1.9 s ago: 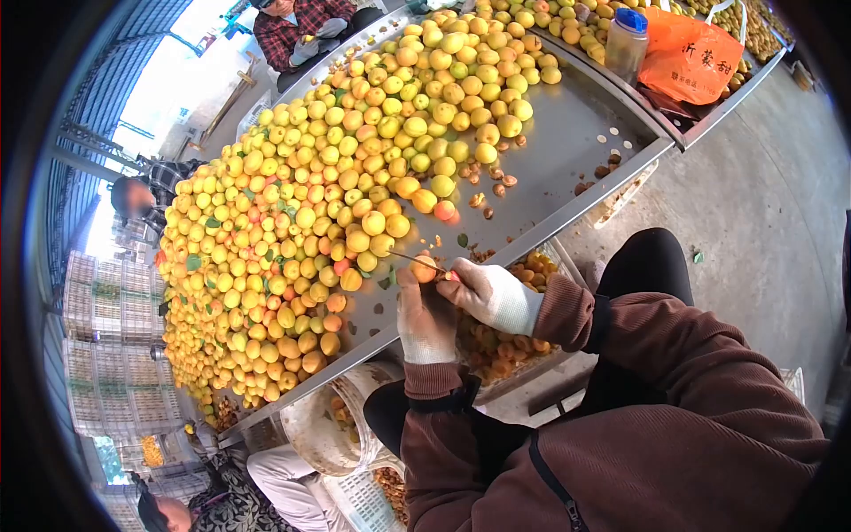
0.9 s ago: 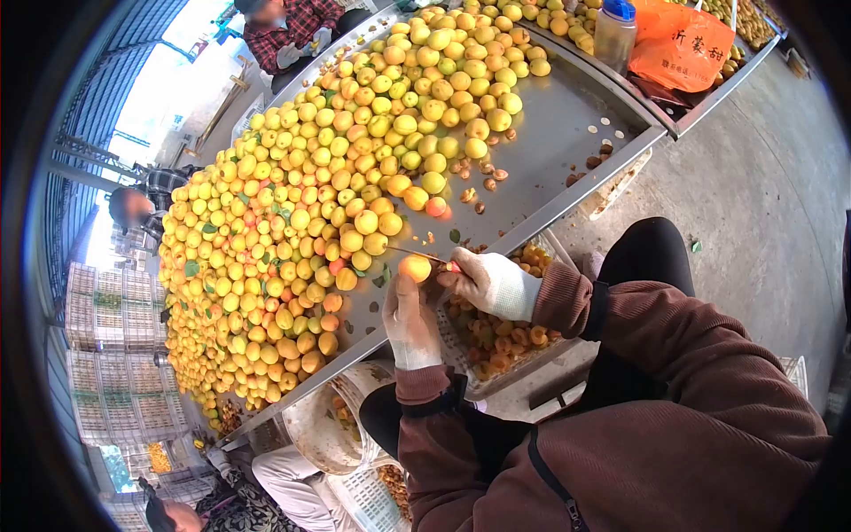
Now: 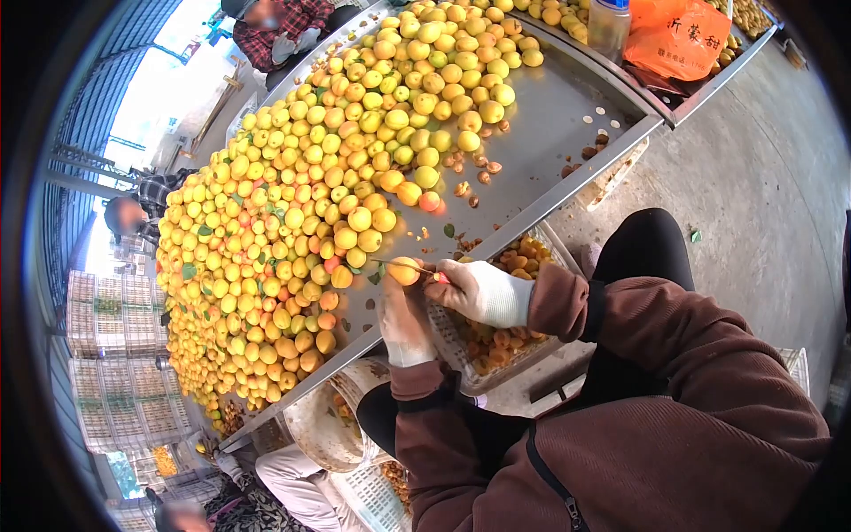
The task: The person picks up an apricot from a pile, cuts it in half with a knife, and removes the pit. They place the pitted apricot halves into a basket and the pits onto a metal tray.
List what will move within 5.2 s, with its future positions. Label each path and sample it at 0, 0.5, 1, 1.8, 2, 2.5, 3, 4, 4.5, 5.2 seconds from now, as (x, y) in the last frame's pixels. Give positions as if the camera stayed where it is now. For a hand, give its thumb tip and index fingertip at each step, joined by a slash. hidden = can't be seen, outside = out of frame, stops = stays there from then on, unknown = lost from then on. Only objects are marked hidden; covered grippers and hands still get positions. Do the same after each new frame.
red-handled curved knife: (420, 270) (420, 274) (421, 279) (429, 276) (422, 217) (425, 238) (426, 242) (431, 222) (424, 215) (426, 222)
yellow-orange apricot: (404, 271) (404, 275) (395, 279) (387, 292) (398, 281) (415, 294) (430, 291) (427, 267) (411, 251) (424, 265)
left hand: (387, 273)/(411, 263) (387, 280)/(409, 266) (397, 287)/(347, 266) (383, 297)/(333, 280) (380, 282)/(387, 259) (398, 283)/(430, 276) (402, 278)/(432, 273) (405, 249)/(418, 229) (415, 261)/(400, 239) (380, 260)/(373, 246)
right hand: (430, 291)/(440, 280) (440, 294)/(445, 279) (442, 297)/(450, 283) (439, 296)/(446, 282) (425, 245)/(427, 246) (430, 272)/(439, 258) (426, 275)/(422, 272) (429, 257)/(432, 266) (424, 249)/(424, 257) (427, 260)/(430, 266)

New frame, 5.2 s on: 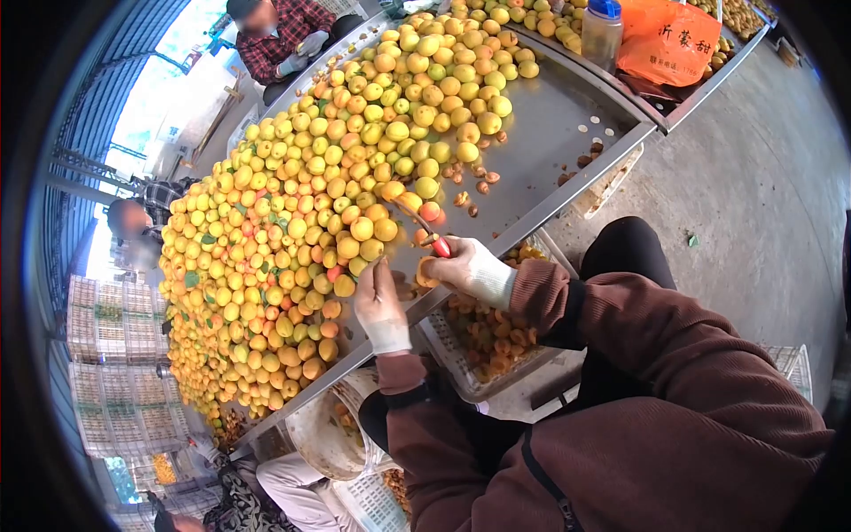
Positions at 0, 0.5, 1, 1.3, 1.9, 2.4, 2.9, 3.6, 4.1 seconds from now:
red-handled curved knife: (427, 230) (460, 226) (487, 179) (488, 181) (451, 246) (427, 269) (415, 283) (414, 291) (423, 269)
red-blushed apricot: (429, 211) (429, 211) (429, 211) (430, 211) (424, 243) (409, 268) (398, 275) (398, 285) (431, 280)
left hand: (383, 268)/(376, 254) (430, 249)/(422, 224) (445, 255)/(434, 240) (443, 218)/(428, 196) (417, 247)/(415, 230) (408, 278)/(399, 263) (390, 279)/(402, 270) (373, 293)/(402, 275) (416, 285)/(433, 279)
right hand: (429, 266)/(431, 273) (467, 254)/(477, 251) (488, 210)/(487, 218) (490, 203)/(488, 209) (471, 273)/(469, 269) (442, 290)/(450, 289) (426, 303)/(435, 290) (426, 307)/(433, 295) (428, 304)/(428, 267)

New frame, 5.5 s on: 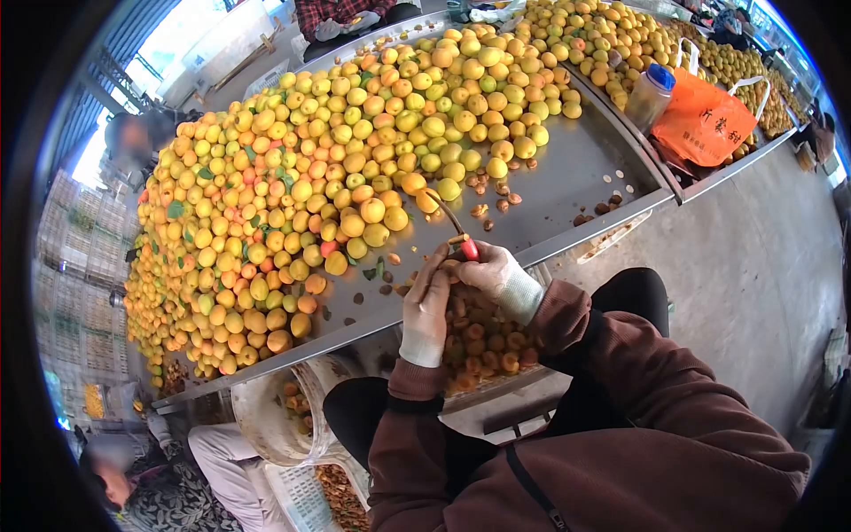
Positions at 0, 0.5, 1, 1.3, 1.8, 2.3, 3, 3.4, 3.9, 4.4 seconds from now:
red-handled curved knife: (457, 229) (459, 254) (466, 234) (471, 226) (452, 250) (438, 268) (433, 275) (443, 284) (426, 291) (426, 281)
golden yellow apricot: (372, 210) (372, 210) (349, 208) (430, 258) (445, 285) (428, 287) (411, 278) (422, 276) (407, 268) (405, 268)
left hand: (442, 272)/(445, 248) (385, 257)/(373, 241) (384, 217)/(357, 201) (427, 274)/(423, 236) (433, 289)/(443, 260) (427, 281)/(425, 265) (390, 269)/(410, 250) (397, 268)/(430, 247) (378, 271)/(418, 257) (390, 272)/(406, 253)
right hand: (452, 263)/(445, 255) (466, 293)/(473, 279) (468, 258)/(473, 258) (489, 256)/(468, 270) (473, 270)/(446, 283) (448, 283)/(446, 279) (446, 297)/(436, 300) (446, 305)/(438, 299) (436, 307)/(436, 293) (429, 298)/(426, 287)

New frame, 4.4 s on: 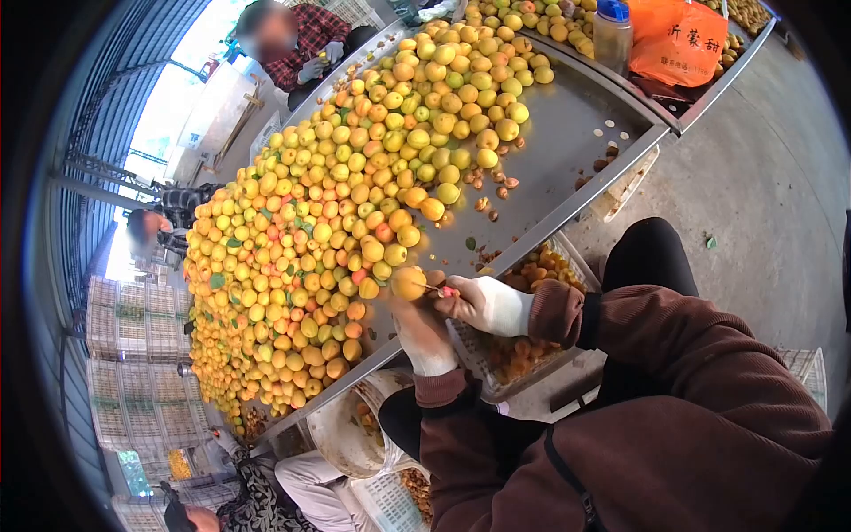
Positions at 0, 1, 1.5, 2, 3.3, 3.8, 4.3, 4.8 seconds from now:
red-handled curved knife: (433, 289) (420, 308) (431, 244) (454, 239) (453, 241) (463, 171) (423, 199) (409, 202)
golden yellow apricot: (408, 283) (397, 297) (448, 283) (454, 297) (457, 302) (440, 281) (394, 292) (458, 297)
left hand: (394, 291)/(408, 269) (379, 300)/(414, 277) (442, 280)/(443, 267) (429, 287)/(460, 290) (445, 275)/(470, 275) (430, 268)/(444, 274) (409, 278)/(403, 271) (477, 293)/(480, 279)
right hand: (438, 304)/(437, 293) (441, 318)/(451, 304) (442, 267)/(457, 265) (452, 258)/(453, 257) (424, 256)/(429, 265) (441, 189)/(458, 215) (418, 208)/(424, 197) (406, 219)/(412, 205)

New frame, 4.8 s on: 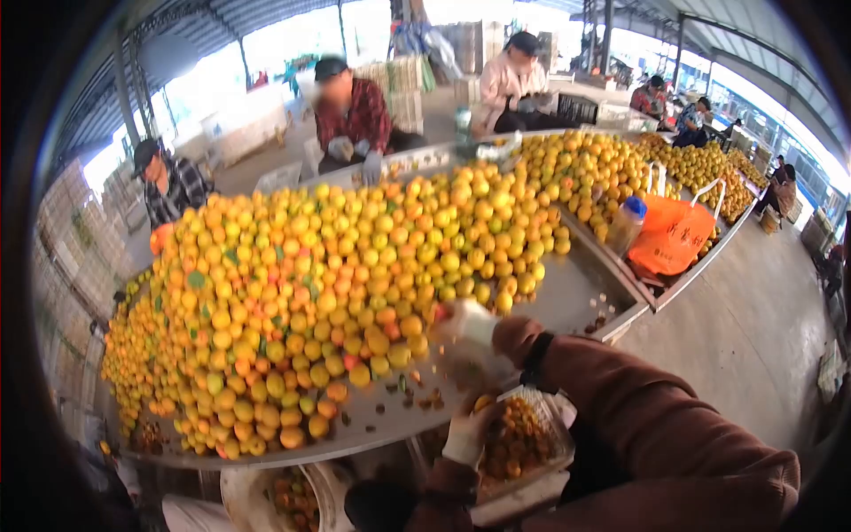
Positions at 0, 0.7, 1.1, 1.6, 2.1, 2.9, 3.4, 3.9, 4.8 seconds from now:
red-handled curved knife: (441, 313) (479, 349) (478, 360) (472, 365) (469, 377) (462, 394) (470, 393) (473, 392) (459, 401)
orange apricot: (440, 332) (453, 383) (464, 384) (457, 386) (446, 381) (437, 382) (438, 382) (444, 379) (435, 389)
left hand: (498, 404)/(498, 394) (443, 387)/(465, 379) (462, 383)/(478, 371) (474, 387)/(467, 375) (445, 385)/(451, 368) (422, 382)/(454, 375) (451, 384)/(435, 363) (440, 383)/(460, 377) (418, 386)/(448, 379)
right hand: (436, 326)/(440, 316) (487, 370)/(484, 371) (492, 378)/(487, 386) (480, 379)/(476, 385) (478, 393)/(477, 398) (465, 410)/(469, 393) (472, 403)/(473, 398) (468, 404)/(474, 391) (462, 414)/(466, 394)

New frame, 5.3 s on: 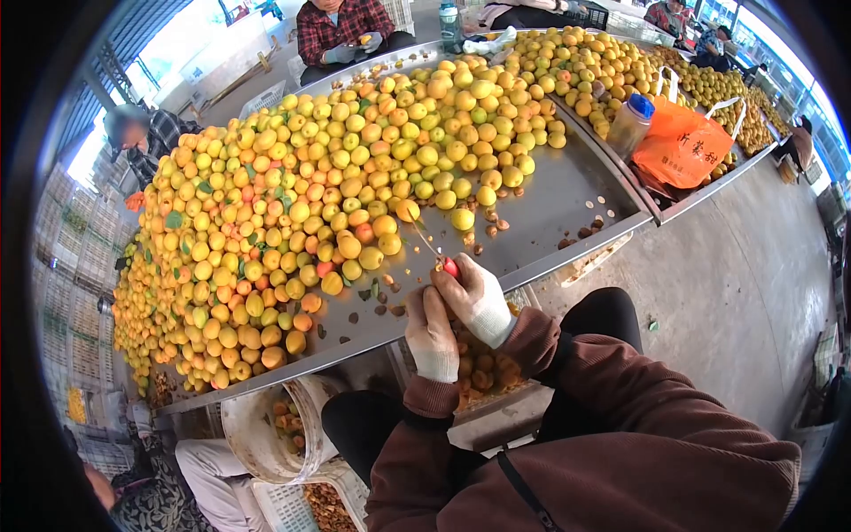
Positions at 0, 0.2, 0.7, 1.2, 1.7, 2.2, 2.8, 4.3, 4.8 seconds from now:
red-handled curved knife: (437, 254) (441, 258) (459, 247) (501, 228) (503, 216) (525, 181) (462, 216) (444, 305) (440, 303)
orange apricot: (439, 293) (440, 294) (434, 311) (463, 315) (462, 318) (405, 291) (433, 298) hidden hidden
yellow-green apricot: (461, 218) (461, 218) (461, 218) (461, 218) (461, 218) (461, 218) (457, 220) (420, 297) (418, 293)
left hand: (428, 292)/(435, 286) (438, 293)/(439, 288) (404, 294)/(434, 299) (437, 297)/(462, 298) (475, 315)/(455, 285) (411, 278)/(418, 278) (440, 297)/(441, 285) (437, 305)/(412, 279) (405, 293)/(420, 286)
right hand: (438, 277)/(449, 277) (445, 278)/(453, 279) (453, 272)/(451, 274) (465, 245)/(464, 260) (471, 241)/(485, 257) (494, 185)/(490, 216) (456, 235)/(464, 210) (447, 325)/(454, 310) (443, 322)/(455, 308)

